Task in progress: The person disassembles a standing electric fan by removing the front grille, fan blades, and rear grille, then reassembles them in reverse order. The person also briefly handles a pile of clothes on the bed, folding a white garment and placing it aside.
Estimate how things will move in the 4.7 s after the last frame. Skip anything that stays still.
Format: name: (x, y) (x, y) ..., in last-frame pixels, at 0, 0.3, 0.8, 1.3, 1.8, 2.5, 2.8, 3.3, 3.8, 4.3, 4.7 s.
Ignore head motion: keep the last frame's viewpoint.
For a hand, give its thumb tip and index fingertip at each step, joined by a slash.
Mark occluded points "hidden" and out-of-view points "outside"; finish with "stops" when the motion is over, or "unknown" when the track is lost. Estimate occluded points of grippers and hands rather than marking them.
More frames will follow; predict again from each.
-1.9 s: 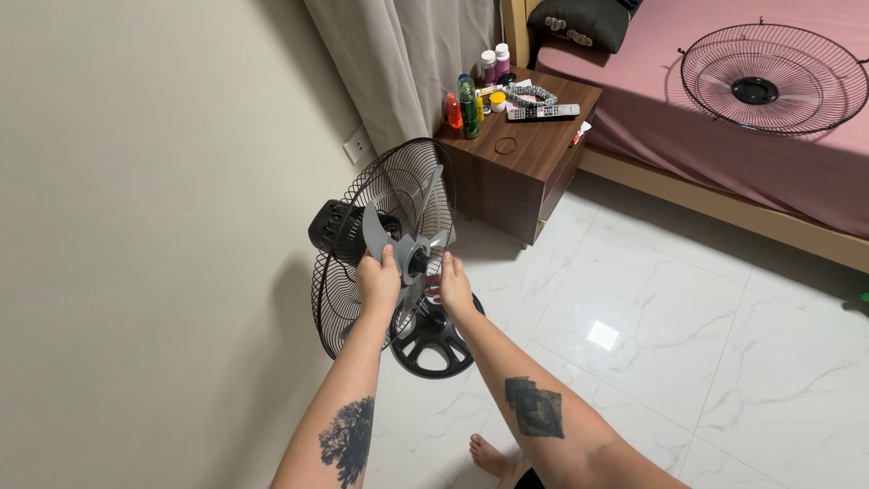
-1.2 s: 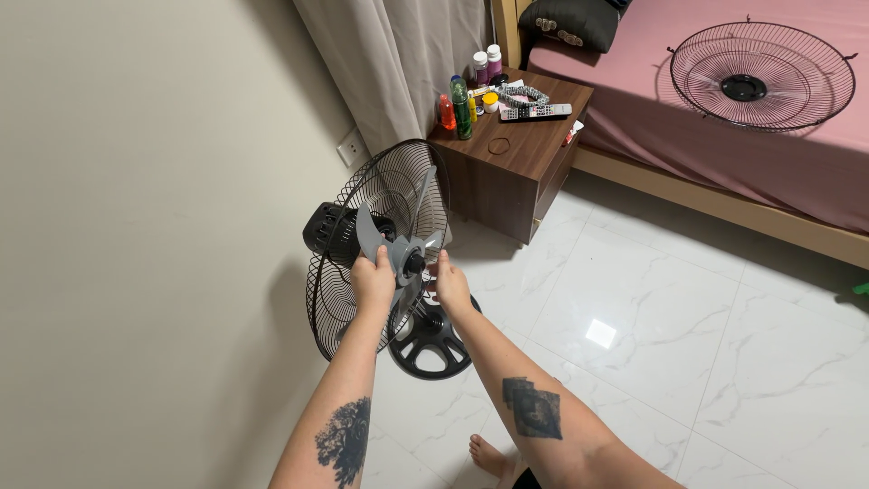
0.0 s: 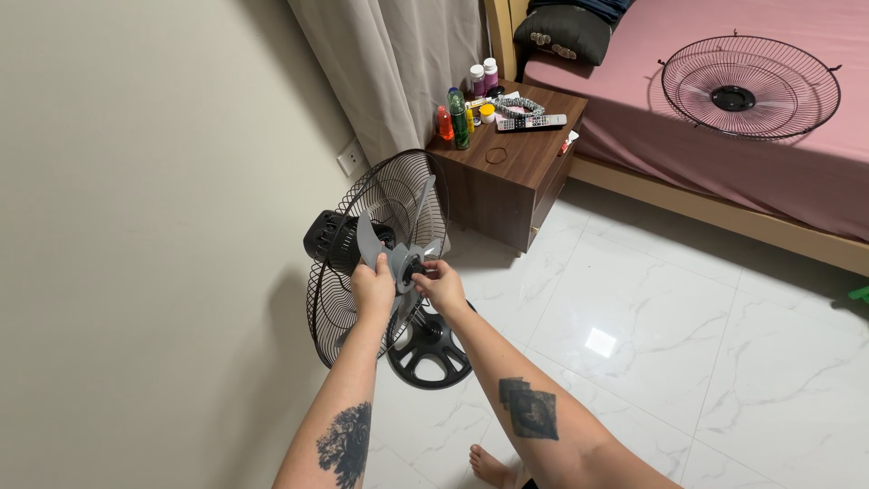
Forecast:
black round blade cap: (414, 269) (416, 272) (418, 273) (435, 277) (450, 265) (509, 218) (516, 189) (526, 181) (519, 170) (530, 168) (538, 166)
left hand: (383, 256)/(384, 249) (385, 254)/(382, 247) (384, 258)/(383, 253) (384, 257)/(381, 250) (404, 280)/(383, 263) (520, 235)/(499, 205) (522, 205)/(507, 181) (505, 183)/(491, 170) (492, 172)/(485, 163) (487, 168)/(480, 158) (492, 147)/(489, 144)
right hand: (414, 276)/(421, 269) (427, 267)/(420, 283) (429, 266)/(432, 260) (443, 273)/(435, 278) (459, 260)/(456, 270) (523, 214)/(509, 222) (524, 188)/(522, 189) (524, 191)/(530, 184) (513, 180)/(517, 172) (494, 169)/(493, 157) (529, 136)/(526, 138)

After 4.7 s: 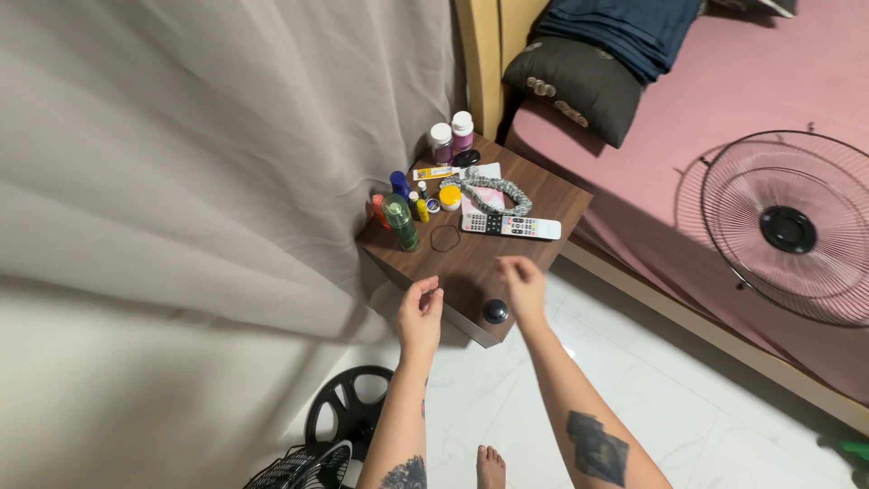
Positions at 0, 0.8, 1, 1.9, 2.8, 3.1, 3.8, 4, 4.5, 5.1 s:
left hand: (440, 290)/(437, 280) outside outside outside outside outside outside outside outside outside
right hand: (504, 261)/(499, 260) (418, 478)/(411, 479) outside outside outside outside outside outside outside outside

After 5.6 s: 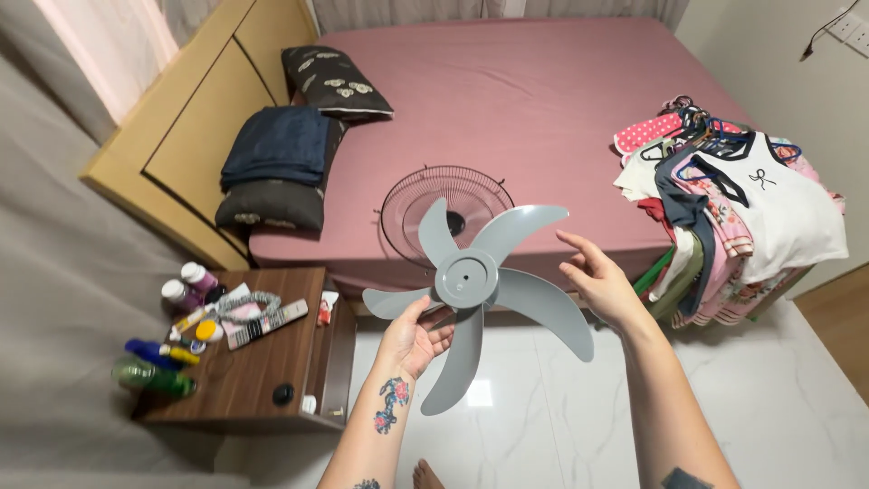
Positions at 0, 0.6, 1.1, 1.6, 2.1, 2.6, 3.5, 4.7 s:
gray five-blade fan propeller: (466, 278) (448, 188) (466, 159) (458, 181) (457, 179) stops
left hand: (426, 297)/(440, 299) (413, 207)/(420, 219) (437, 177)/(440, 189) (425, 196)/(424, 210) (427, 190)/(424, 201) (431, 154)/(431, 156) (436, 106)/(434, 112) outside
right hand: (562, 266)/(555, 242) (529, 191)/(531, 192) (516, 185)/(511, 186) (495, 207)/(493, 207) (489, 213)/(488, 213) (494, 180)/(491, 179) (521, 90)/(514, 90) (438, 358)/(418, 356)

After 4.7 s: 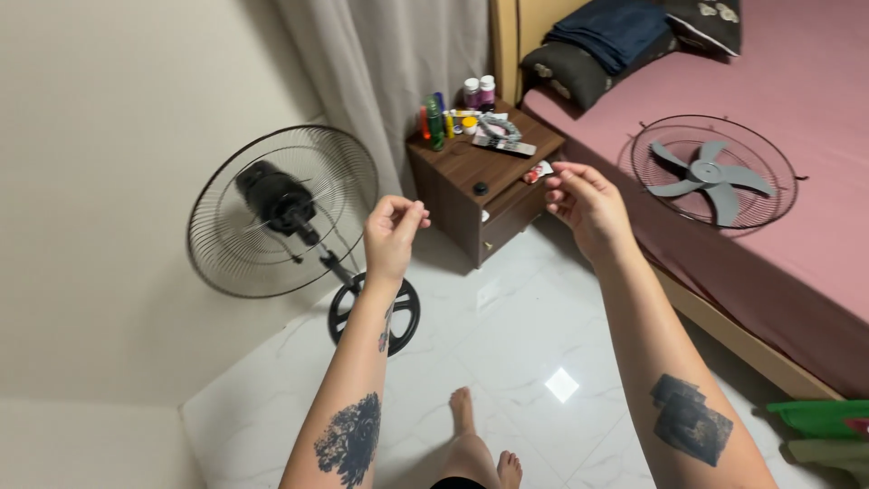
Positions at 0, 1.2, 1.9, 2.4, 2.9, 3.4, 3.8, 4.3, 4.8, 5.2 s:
left hand: (417, 203)/(417, 210) (211, 206)/(209, 179) (199, 199)/(202, 174) (211, 208)/(210, 175) (214, 208)/(213, 174) (215, 211)/(216, 174) stops
right hand: (568, 174)/(558, 168) (325, 236)/(330, 237) (314, 219)/(316, 224) (296, 222)/(306, 239) (297, 217)/(315, 229) (293, 222)/(309, 227) (293, 222)/(308, 226) (295, 217)/(300, 229) stops

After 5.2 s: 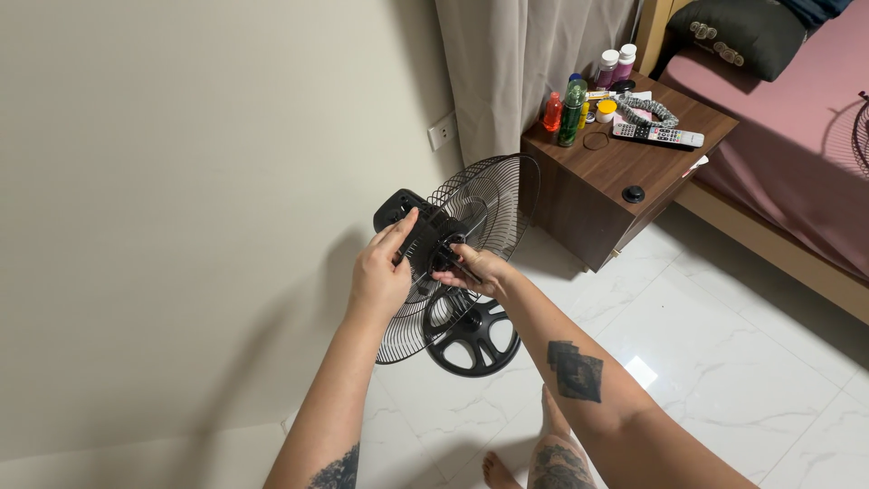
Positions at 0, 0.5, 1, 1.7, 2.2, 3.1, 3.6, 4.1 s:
right hand: (453, 243)/(444, 262) (447, 252)/(440, 262) (451, 285)/(441, 262) (473, 254)/(466, 253) (469, 251)/(466, 238) (489, 242)/(484, 239) (490, 249)/(482, 248) (486, 237)/(484, 233)

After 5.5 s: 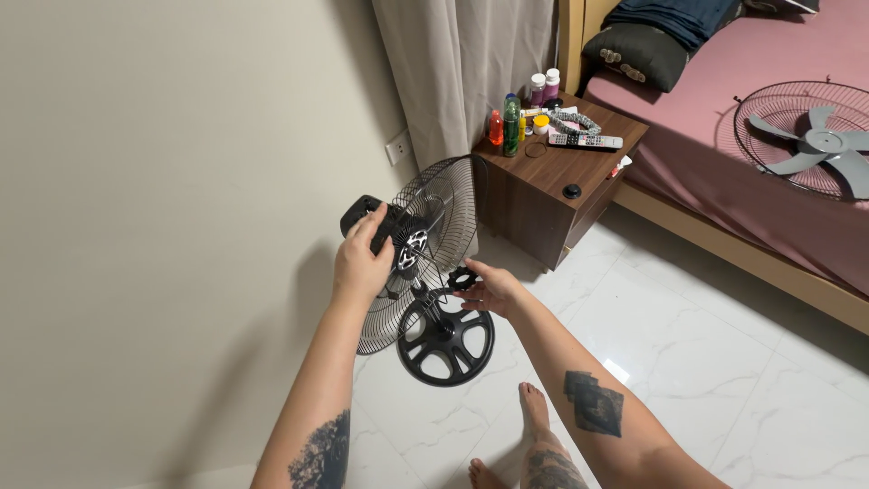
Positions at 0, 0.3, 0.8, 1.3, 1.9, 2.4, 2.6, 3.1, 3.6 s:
black wire rear fan grille: (413, 249) (410, 252) (420, 260) (460, 281) (623, 263) (784, 269) (803, 281) (806, 253) (820, 156)
black ridged locking ring nut: (462, 278) (464, 276) (469, 279) (507, 284) (806, 310) outside outside hidden hidden
left hand: (388, 238)/(383, 202) (372, 248)/(386, 204) (373, 261)/(388, 214) (416, 289)/(438, 247) (495, 272)/(483, 231) (655, 261)/(643, 218) (692, 245)/(680, 205) (701, 222)/(687, 189) (728, 140)/(715, 118)
right hand: (469, 260)/(460, 274) (472, 260)/(464, 271) (477, 260)/(467, 274) (520, 269)/(507, 280) (828, 276)/(822, 271) outside outside outside outside

